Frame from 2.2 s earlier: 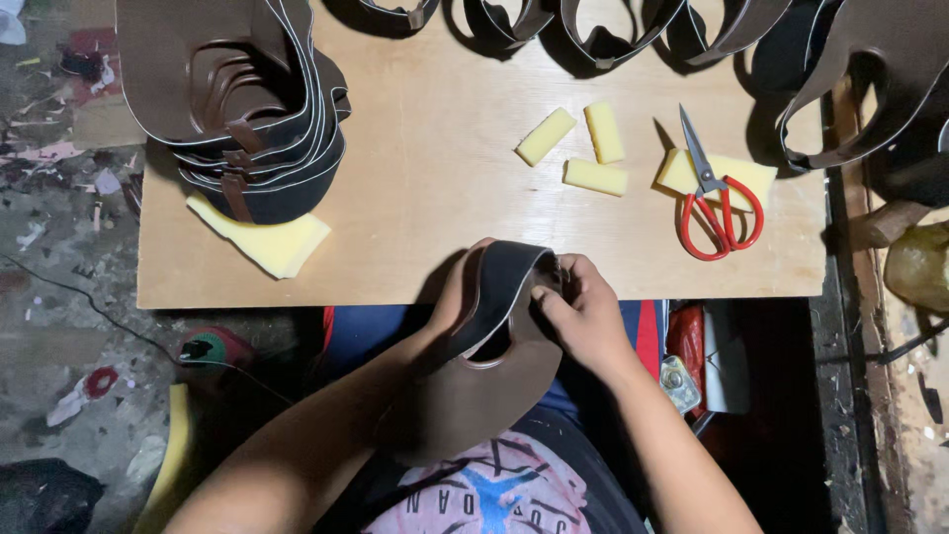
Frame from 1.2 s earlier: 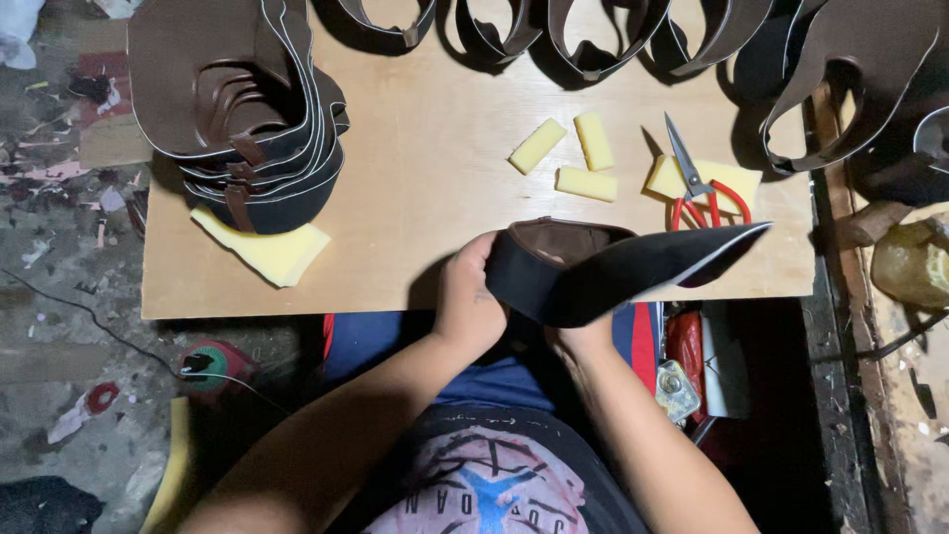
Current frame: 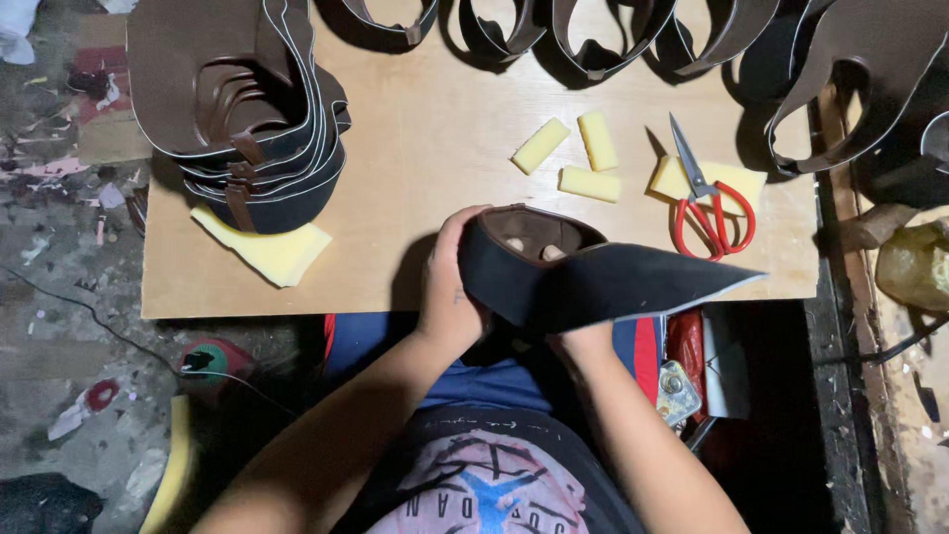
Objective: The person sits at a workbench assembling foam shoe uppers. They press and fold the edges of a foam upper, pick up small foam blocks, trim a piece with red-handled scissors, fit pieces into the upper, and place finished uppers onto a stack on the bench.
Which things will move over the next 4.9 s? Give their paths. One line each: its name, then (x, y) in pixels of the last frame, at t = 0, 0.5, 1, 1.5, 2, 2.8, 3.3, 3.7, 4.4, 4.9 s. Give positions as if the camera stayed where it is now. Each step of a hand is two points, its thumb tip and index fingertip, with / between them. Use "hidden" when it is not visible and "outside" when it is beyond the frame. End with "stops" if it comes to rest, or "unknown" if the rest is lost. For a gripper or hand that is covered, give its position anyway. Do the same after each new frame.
brown and black shoe upper: (578, 279) (546, 277) (576, 238) (601, 248) (564, 220) (499, 383) (498, 385) (488, 403) (486, 403) (472, 409)
left hand: (503, 264)/(484, 211) (494, 244)/(475, 231) (491, 246)/(491, 265) (513, 253)/(497, 235) (510, 274)/(508, 272) (482, 298)/(489, 269) (486, 292)/(472, 272) (496, 296)/(493, 294) (499, 309)/(493, 288) (482, 289)/(500, 281)
right hand: (552, 264)/(550, 253) (538, 283)/(540, 265) (526, 273)/(522, 276) (535, 269)/(537, 239) (540, 249)/(544, 235) (523, 296)/(526, 289) (512, 315)/(524, 302) (512, 308)/(526, 295) (513, 311)/(521, 303) (507, 307)/(515, 294)

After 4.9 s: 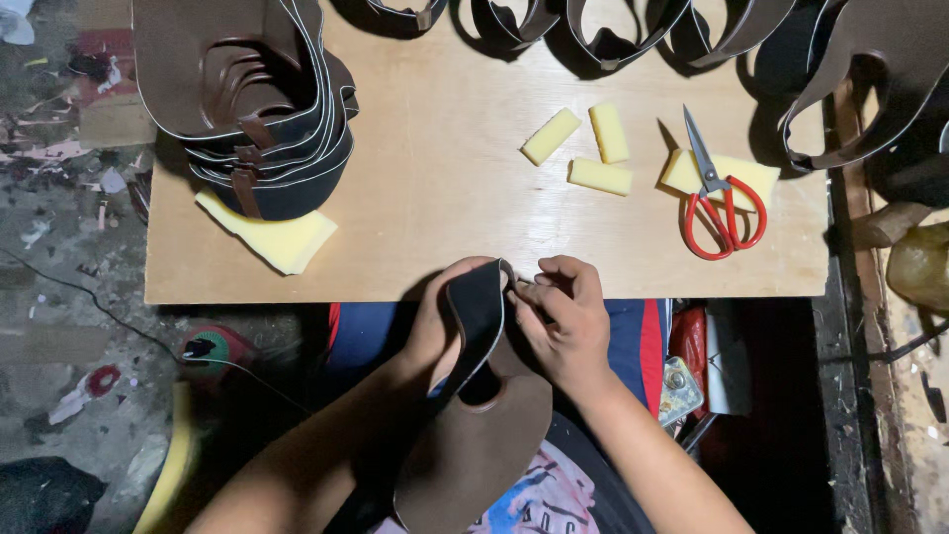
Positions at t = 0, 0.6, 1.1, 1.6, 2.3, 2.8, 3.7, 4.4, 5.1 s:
brown and black shoe upper: (477, 400) (474, 404) (425, 354) (554, 226) (586, 276) (531, 187) (210, 22) (214, 45) (309, 183)
stack of nested shoe uppers: (252, 113) (252, 113) (252, 113) (252, 113) (252, 113) (252, 113) (252, 113) (267, 109) (388, 199)
left hand: (489, 280)/(507, 273) (499, 291)/(503, 281) (497, 273)/(521, 283) (474, 238)/(512, 234) (504, 290)/(500, 267) (480, 268)/(455, 277) (223, 92)/(104, 19) (312, 192)/(287, 138) (402, 326)/(383, 291)
right hand: (514, 299)/(522, 286) (515, 295)/(534, 294) (526, 292)/(528, 289) (548, 274)/(551, 278) (540, 291)/(541, 279) (524, 289)/(547, 250) (554, 312)/(559, 281) (559, 304)/(561, 286) (522, 300)/(516, 223)

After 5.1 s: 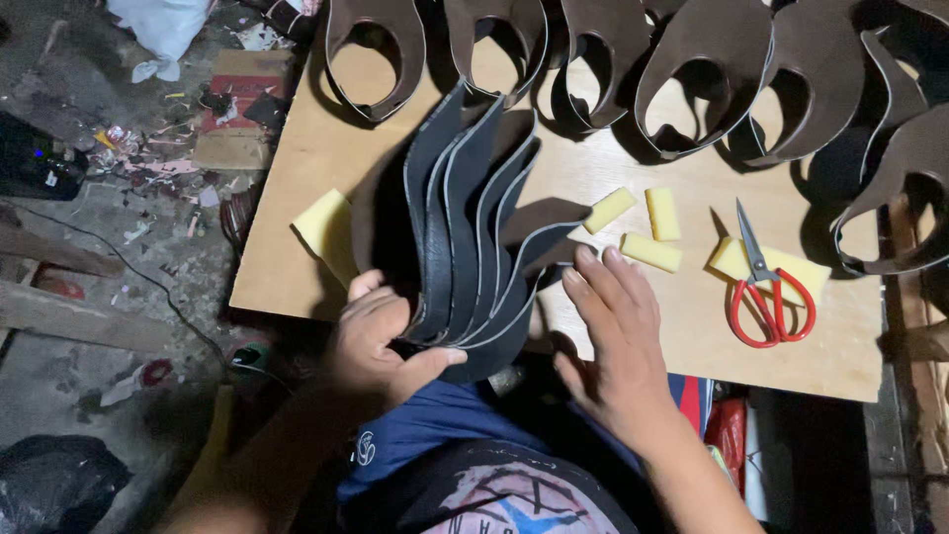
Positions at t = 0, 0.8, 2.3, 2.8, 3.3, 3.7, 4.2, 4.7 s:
brown and black shoe upper: (397, 223) (445, 226) (387, 133) stops
stack of nested shoe uppers: (457, 245) (484, 254) (383, 181) stops
brown and black shoe upper: hidden hidden outside outside outside (606, 268) (572, 344) (566, 341)
left hand: (454, 360)/(443, 324) (470, 382)/(468, 356) unknown
right hand: (567, 354)/(573, 281) (550, 324)/(539, 295) outside outside outside (685, 297)/(658, 277) (621, 364)/(593, 351) (625, 361)/(606, 347)

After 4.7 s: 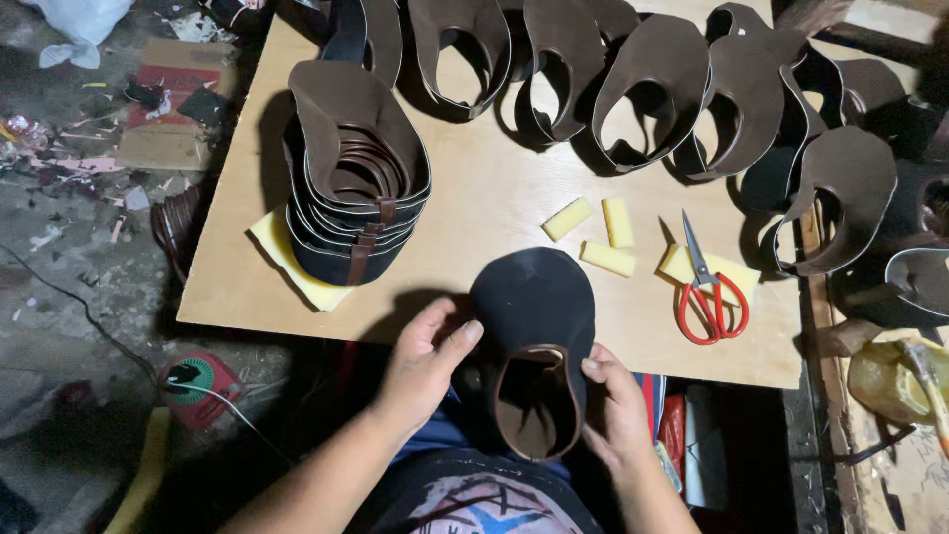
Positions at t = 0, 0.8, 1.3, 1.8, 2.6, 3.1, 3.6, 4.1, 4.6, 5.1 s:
brown and black shoe upper: (534, 344) (465, 299) (482, 401) (432, 369) (413, 332) (418, 342) (422, 349) (450, 257) (446, 390) (431, 329)
small yellow foam block: (566, 218) (566, 218) (566, 218) (566, 218) (547, 218) (487, 313) (491, 299) (494, 285) hidden hidden
left hand: (472, 328)/(472, 314) (412, 321)/(402, 294) (510, 356)/(502, 332) (503, 360)/(496, 348) (483, 312)/(477, 265) (485, 308)/(483, 270) (479, 331)/(484, 315) (469, 313)/(472, 282) (479, 316)/(486, 296) (482, 310)/(501, 306)
right hand: (588, 361)/(570, 349) (579, 317)/(585, 301) (536, 335)/(535, 338) (534, 334)/(540, 340) (545, 231)/(560, 225) (495, 312)/(504, 306) (488, 307)/(497, 305) (502, 302)/(500, 303) (492, 324)/(505, 321) (514, 325)/(500, 320)

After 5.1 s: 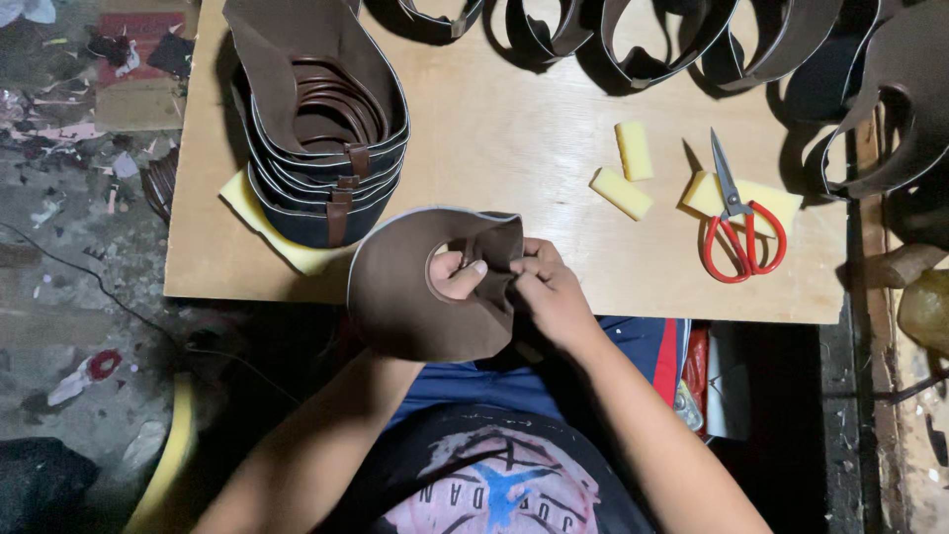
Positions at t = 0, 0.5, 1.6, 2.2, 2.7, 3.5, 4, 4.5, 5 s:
brown and black shoe upper: (433, 285) (466, 270) (453, 298) (417, 313) (465, 253) (462, 360) (469, 349) (469, 351) (473, 344)
left hand: (485, 262)/(505, 256) (501, 272)/(515, 262) (489, 291)/(507, 254) (495, 294)/(517, 277) (489, 285)/(492, 262) (470, 271)/(474, 252) (460, 250)/(475, 242) (480, 262)/(476, 245) (473, 254)/(480, 237)
right hand: (521, 275)/(506, 270) (496, 281)/(501, 273) (502, 287)/(520, 262) (483, 294)/(481, 272) (500, 274)/(517, 265) (517, 280)/(526, 274) (492, 301)/(500, 283) (483, 300)/(484, 286) (481, 304)/(477, 282)

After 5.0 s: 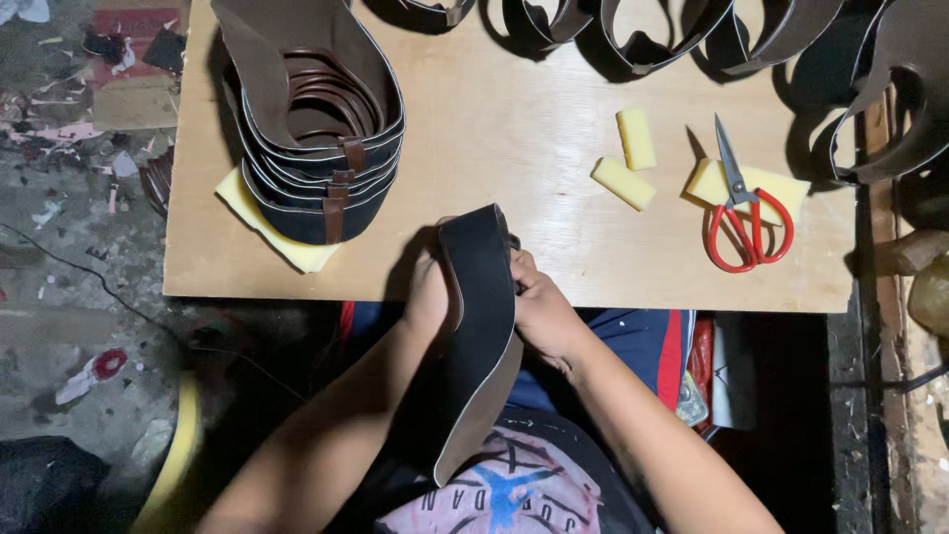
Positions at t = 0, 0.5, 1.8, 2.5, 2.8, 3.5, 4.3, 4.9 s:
brown and black shoe upper: (474, 338) (406, 352) (415, 359) (454, 338) (450, 337) (424, 293) (538, 271) (554, 219)
left hand: (474, 248)/(481, 230) (438, 237)/(449, 230) (453, 249)/(452, 232) (457, 247)/(467, 235) (460, 247)/(471, 235) (478, 259)/(497, 258) (498, 272)/(506, 280) (508, 247)/(506, 242)
right hand: (483, 298)/(478, 276) (474, 331)/(465, 299) (466, 332)/(462, 299) (490, 277)/(512, 287) (493, 275)/(512, 266) (498, 268)/(504, 262) (527, 276)/(534, 297) (532, 254)/(539, 244)

